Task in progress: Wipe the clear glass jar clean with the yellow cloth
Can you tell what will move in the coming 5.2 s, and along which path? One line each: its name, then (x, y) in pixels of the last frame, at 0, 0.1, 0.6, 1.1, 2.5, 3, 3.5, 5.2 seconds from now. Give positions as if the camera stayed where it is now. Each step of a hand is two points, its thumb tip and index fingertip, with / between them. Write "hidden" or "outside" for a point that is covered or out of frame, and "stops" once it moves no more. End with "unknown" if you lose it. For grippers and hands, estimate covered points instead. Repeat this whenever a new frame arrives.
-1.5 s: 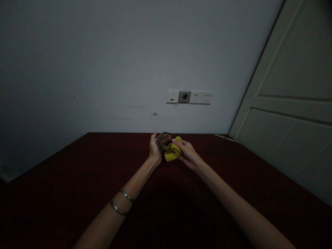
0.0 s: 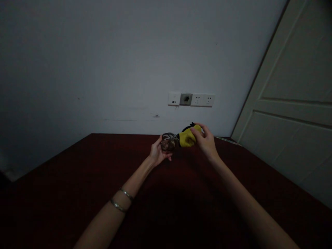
yellow cloth: (189, 136) (186, 138) (179, 142) (175, 144) (179, 142) (181, 142) (183, 144) (173, 142)
left hand: (162, 136)/(172, 142) (164, 138)/(174, 143) (163, 136)/(170, 141) (167, 137)/(174, 139) (167, 131)/(172, 136) (168, 132)/(172, 136) (171, 134)/(175, 136) unknown
right hand: (191, 128)/(193, 124) (184, 133)/(187, 126) (174, 144)/(178, 133) (171, 153)/(173, 144) (175, 148)/(174, 137) (175, 144)/(175, 134) (179, 142)/(175, 132) (171, 151)/(167, 143)

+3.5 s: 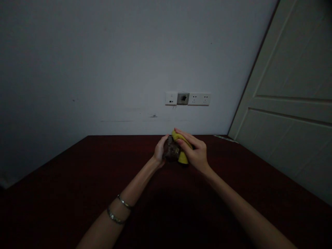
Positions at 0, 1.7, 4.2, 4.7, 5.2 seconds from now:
yellow cloth: (182, 145) (171, 144) (177, 143) (182, 142) (183, 140)
right hand: (178, 143)/(174, 133) (170, 153)/(165, 145) (174, 148)/(171, 142) (170, 159)/(176, 130) (172, 152)/(179, 128)

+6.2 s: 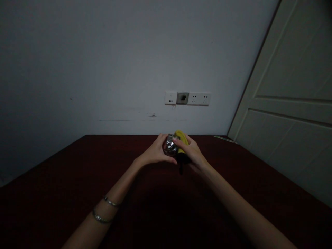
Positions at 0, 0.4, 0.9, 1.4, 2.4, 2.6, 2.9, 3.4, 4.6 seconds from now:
clear glass jar: (171, 145) (170, 144) (170, 144) (169, 144) (168, 142) (169, 143) (164, 142) (163, 140) (162, 140)
yellow cloth: (182, 144) (180, 143) (178, 143) (178, 143) (178, 141) (181, 143) (174, 141) (169, 143) (167, 144)
left hand: (176, 164)/(174, 139) (177, 161)/(172, 133) (174, 157)/(172, 132) (172, 156)/(172, 132) (176, 158)/(170, 134) (177, 160)/(171, 135) (175, 156)/(169, 135) (175, 153)/(168, 138) (175, 151)/(167, 139)
right hand: (174, 139)/(174, 133) (178, 137)/(176, 127) (177, 140)/(171, 130) (176, 140)/(172, 132) (176, 140)/(172, 133) (179, 134)/(176, 128) (172, 146)/(167, 138) (170, 151)/(163, 143) (169, 152)/(160, 145)

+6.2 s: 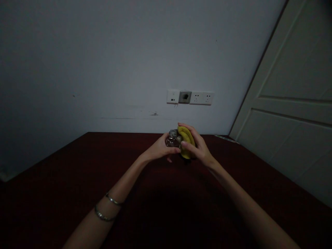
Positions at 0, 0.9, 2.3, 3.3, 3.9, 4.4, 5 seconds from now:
yellow cloth: (186, 141) (185, 142) (179, 138) (181, 143) (181, 135) (189, 134) (188, 132)
left hand: (182, 151)/(177, 137) (174, 155)/(178, 145) (181, 159)/(177, 136) (177, 158)/(176, 134) (177, 148)/(175, 125) (184, 152)/(181, 122) (185, 153)/(182, 125)
right hand: (182, 141)/(179, 126) (174, 149)/(180, 126) (177, 143)/(171, 133) (177, 135)/(172, 129) (174, 129)/(171, 121) (183, 122)/(179, 115) (180, 124)/(176, 118)

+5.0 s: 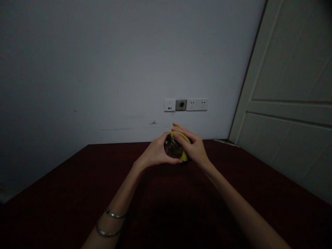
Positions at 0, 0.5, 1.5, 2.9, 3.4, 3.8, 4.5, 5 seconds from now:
left hand: (182, 162)/(177, 136) (180, 157)/(175, 138) (181, 160)/(176, 138) (175, 147)/(175, 144) (173, 157)/(175, 145) (179, 157)/(170, 130) (178, 154)/(171, 134) (180, 159)/(174, 134)
right hand: (175, 136)/(171, 131) (172, 145)/(168, 135) (178, 138)/(174, 130) (170, 160)/(171, 131) (171, 152)/(177, 127) (174, 140)/(178, 127) (179, 133)/(176, 124) (177, 137)/(170, 131)

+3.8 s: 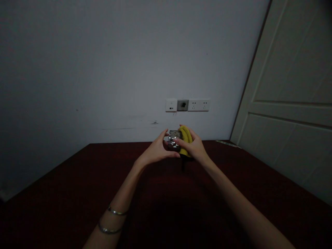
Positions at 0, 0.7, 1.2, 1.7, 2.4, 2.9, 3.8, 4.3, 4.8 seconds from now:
clear glass jar: (174, 140) (171, 141) (172, 144) (166, 141) (172, 144) (171, 141) (172, 142) (172, 143) (170, 141)
yellow cloth: (186, 141) (183, 142) (181, 142) (176, 142) (182, 143) (182, 142) (183, 143) (183, 143) (181, 141)
left hand: (180, 156)/(171, 130) (178, 153)/(173, 134) (181, 159)/(176, 134) (176, 156)/(171, 134) stops
right hand: (175, 140)/(179, 126) (181, 133)/(177, 124) (178, 137)/(172, 130) (171, 147)/(165, 139) (176, 138)/(172, 132) (178, 138)/(174, 131) (177, 137)/(174, 130) (177, 136)/(173, 130) (176, 139)/(172, 132)

